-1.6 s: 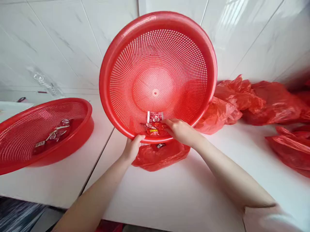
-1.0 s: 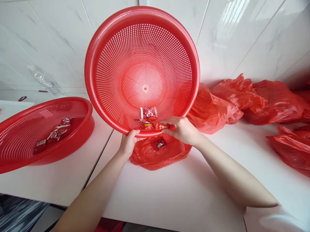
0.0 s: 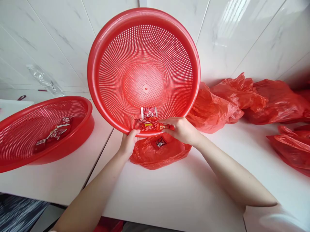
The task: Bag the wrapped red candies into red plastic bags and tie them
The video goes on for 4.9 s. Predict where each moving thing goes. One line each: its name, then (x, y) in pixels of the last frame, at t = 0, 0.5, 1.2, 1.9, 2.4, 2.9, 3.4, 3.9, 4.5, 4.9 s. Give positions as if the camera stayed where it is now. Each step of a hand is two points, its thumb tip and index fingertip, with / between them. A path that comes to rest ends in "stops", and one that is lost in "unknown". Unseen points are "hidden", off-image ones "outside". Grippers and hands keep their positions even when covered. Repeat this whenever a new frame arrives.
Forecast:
large red plastic colander: (144, 73) (145, 74) (141, 76) (154, 72) (147, 70) (160, 72) (144, 70) (150, 74) (161, 78) (151, 72)
red candy with gold lettering: (159, 126) (159, 125) (162, 155) stops
red candy with gold lettering: hidden hidden (148, 125) (157, 126) (158, 142) (152, 154) stops
red candy with yellow label: (148, 125) (148, 125) (148, 125) (148, 125) (148, 125) (159, 129) (161, 131) (165, 144) stops
small dark red and white candy: hidden hidden hidden (149, 120) (149, 120) (149, 120) (149, 120) (149, 120) (157, 124) (159, 127)
left hand: (140, 129)/(140, 120) (140, 129)/(141, 121) (141, 129)/(141, 121) (142, 131)/(142, 122) (140, 129)/(140, 120) (144, 132)/(145, 127) (139, 129)/(140, 120) (143, 131)/(144, 122) (146, 133)/(148, 124) (142, 130)/(144, 123)
right hand: (164, 129)/(158, 122) (163, 130)/(158, 122) (160, 140)/(156, 140) (163, 128)/(159, 120) (161, 145)/(159, 142) (159, 133)/(155, 125) (160, 136)/(154, 126) (160, 133)/(157, 129) (160, 125)/(155, 123) (162, 128)/(156, 126)

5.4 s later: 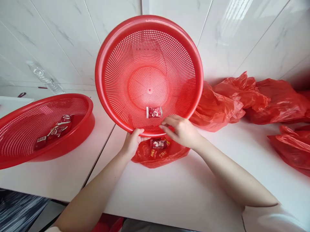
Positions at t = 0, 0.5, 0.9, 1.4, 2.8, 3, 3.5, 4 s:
large red plastic colander: (149, 76) (166, 79) (164, 76) (155, 75) (157, 79) (157, 80) (157, 80) (129, 70)
red candy packet with white ends: (154, 112) (161, 127) (166, 120) (165, 121) (171, 117) (168, 118) (168, 119) (166, 143)
left hand: (144, 128)/(146, 120) (149, 132)/(151, 123) (147, 131)/(149, 123) (144, 129)/(146, 120) (145, 130)/(146, 120) (145, 129)/(147, 120) (145, 129)/(146, 120) (131, 122)/(134, 115)
right hand: (163, 127)/(161, 127) (162, 131)/(158, 124) (167, 112)/(164, 121) (164, 123)/(163, 120) (166, 118)/(163, 116) (170, 110)/(163, 115) (169, 112)/(163, 121) (161, 136)/(164, 134)

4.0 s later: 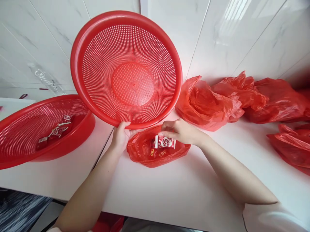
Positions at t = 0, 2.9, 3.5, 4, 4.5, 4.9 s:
large red plastic colander: (127, 71) (29, 133) stops
red plastic bag: (158, 148) (158, 148) (159, 148) (176, 130) (152, 151) (149, 148)
left hand: (131, 122)/(134, 115) (126, 126)/(127, 127) (136, 155)/(127, 154) (113, 94)/(115, 105) (182, 118)/(176, 127) (167, 104)/(170, 123)
right hand: (161, 136)/(164, 134) (92, 135)/(91, 125) (190, 136)/(184, 134) (262, 62)/(258, 52) (186, 114)/(169, 101) (180, 108)/(173, 103)

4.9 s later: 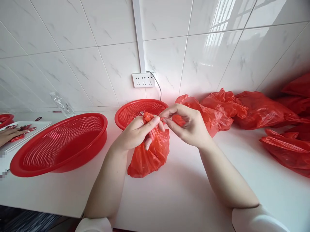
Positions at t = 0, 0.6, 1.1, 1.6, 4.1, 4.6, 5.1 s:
red plastic bag: (149, 148) (158, 142) (161, 142) (161, 141) outside (309, 135) (309, 135)
left hand: (159, 118)/(163, 131) (149, 121)/(158, 120) (149, 117)/(159, 110) (152, 117)/(159, 112) unknown
right hand: (168, 120)/(163, 117) (161, 119)/(153, 110) (170, 107)/(169, 110) (167, 115)/(163, 107) outside (262, 102)/(266, 96) unknown

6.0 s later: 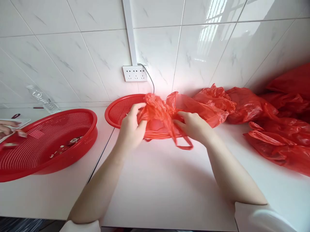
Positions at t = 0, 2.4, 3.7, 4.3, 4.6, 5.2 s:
red plastic colander with square patch: (125, 111) (125, 111) (125, 111) (135, 108) (136, 105) (135, 103)
red plastic bag: (161, 120) (159, 143) hidden (152, 151) stops
red candy packet with white ends: (147, 111) (147, 111) (147, 111) (147, 111) (147, 111) (154, 132)
left hand: (147, 119)/(149, 109) (143, 151)/(150, 148) (132, 134)/(138, 137) (134, 138)/(135, 138) (138, 140)/(140, 138) (136, 139)/(141, 136)
right hand: (177, 119)/(178, 123) (170, 139)/(167, 140) unknown

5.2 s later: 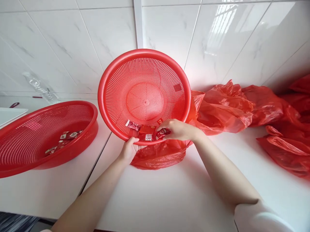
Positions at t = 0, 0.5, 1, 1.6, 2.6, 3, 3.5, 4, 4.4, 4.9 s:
red plastic colander with square patch: (144, 97) (138, 100) (136, 97) (142, 92) (135, 92) (135, 92) (140, 94) (151, 92) (132, 92) (130, 92)
red candy packet with white ends: (162, 133) (161, 126) (161, 141) (152, 148) stops
small orange-red candy: (159, 122) (159, 122) (159, 122) hidden hidden (156, 140) hidden hidden hidden hidden
dark red candy with white square label: (147, 137) (147, 137) (147, 137) (147, 137) (147, 137) (147, 137) (148, 125) (160, 121) (159, 125) (154, 144)
left hand: (140, 138)/(145, 135) (137, 135)/(142, 131) (137, 135)/(142, 130) (140, 137)/(145, 131) (136, 134)/(140, 129) (137, 134)/(142, 130) (141, 136)/(144, 131) (143, 139)/(146, 133) (135, 133)/(138, 129) (135, 133)/(136, 129)
right hand: (163, 138)/(156, 133) (161, 126)/(162, 127) (160, 143)/(158, 140) (154, 135)/(155, 126) unknown

